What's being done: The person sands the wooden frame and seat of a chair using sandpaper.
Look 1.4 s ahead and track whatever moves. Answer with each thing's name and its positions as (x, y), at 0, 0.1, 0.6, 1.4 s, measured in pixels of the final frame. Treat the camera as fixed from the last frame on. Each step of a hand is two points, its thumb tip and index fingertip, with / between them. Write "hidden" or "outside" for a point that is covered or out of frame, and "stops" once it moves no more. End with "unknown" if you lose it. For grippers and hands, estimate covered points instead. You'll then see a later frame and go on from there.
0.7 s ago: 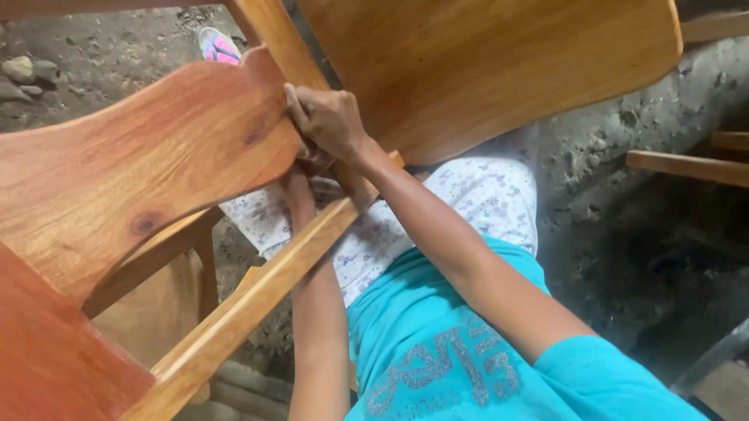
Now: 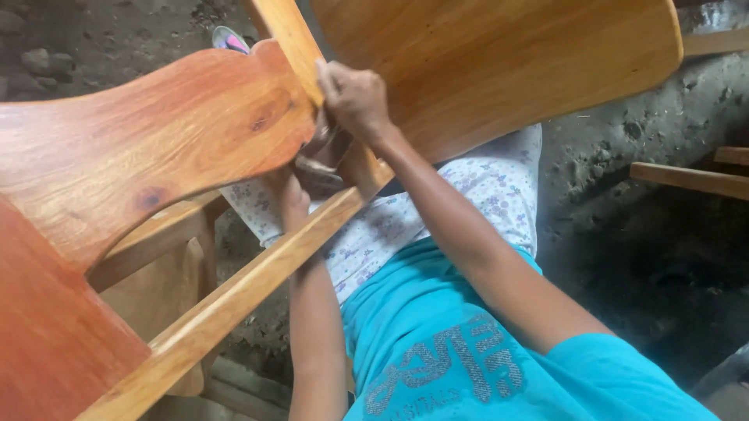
dark brown sandpaper strip: (323, 150) (356, 120) (422, 120) (340, 134)
left hand: (294, 167)/(283, 146) (296, 151)/(273, 132) (308, 149)/(272, 138) (251, 178)/(247, 165)
right hand: (319, 68)/(331, 89) (369, 38)/(379, 79) (434, 60)/(458, 92) (359, 157)/(338, 151)

